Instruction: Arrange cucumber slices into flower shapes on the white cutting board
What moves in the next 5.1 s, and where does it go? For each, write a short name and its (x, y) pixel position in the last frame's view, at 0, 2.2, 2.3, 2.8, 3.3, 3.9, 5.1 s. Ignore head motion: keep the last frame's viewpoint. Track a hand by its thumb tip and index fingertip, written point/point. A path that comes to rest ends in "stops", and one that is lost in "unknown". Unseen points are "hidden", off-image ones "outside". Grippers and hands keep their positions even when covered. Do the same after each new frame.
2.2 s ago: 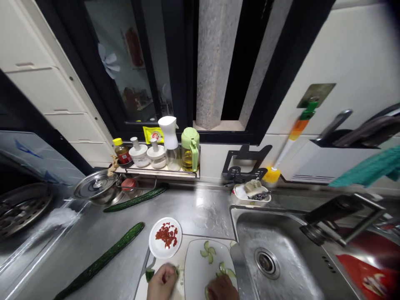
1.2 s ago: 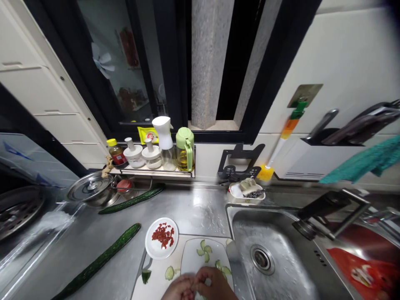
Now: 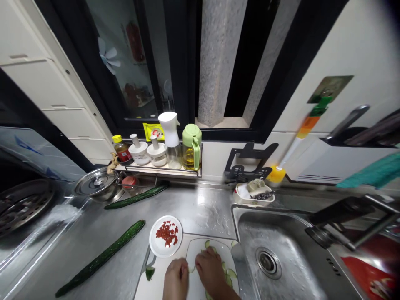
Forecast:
pale green cucumber slice: hidden (177, 273) (179, 276) (190, 290) (192, 278) (193, 267) (194, 270)
left hand: (184, 265)/(187, 268) (174, 272)/(175, 276) (177, 273)/(177, 278) (189, 284)/(187, 291) (191, 280)/(190, 286) (190, 262)/(191, 265) (188, 259)/(192, 264)

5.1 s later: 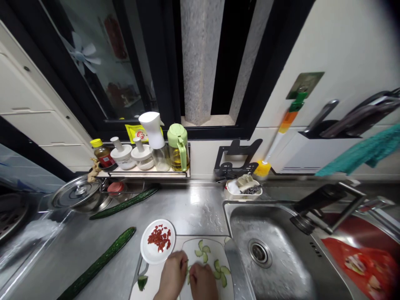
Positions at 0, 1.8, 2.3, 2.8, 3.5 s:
left hand: (181, 262)/(186, 266) (155, 252)/(159, 256) (155, 249)/(158, 258) (179, 264)/(180, 272) (182, 269)/(184, 278)

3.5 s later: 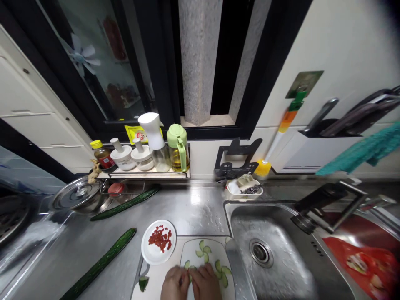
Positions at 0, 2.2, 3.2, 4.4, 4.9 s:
left hand: (183, 269)/(185, 279) (167, 251)/(167, 260) (199, 250)/(203, 256) (164, 249)/(167, 256) (177, 257)/(178, 262)
right hand: (195, 280)/(188, 273) (204, 283)/(199, 282) (212, 261)/(203, 253) unknown

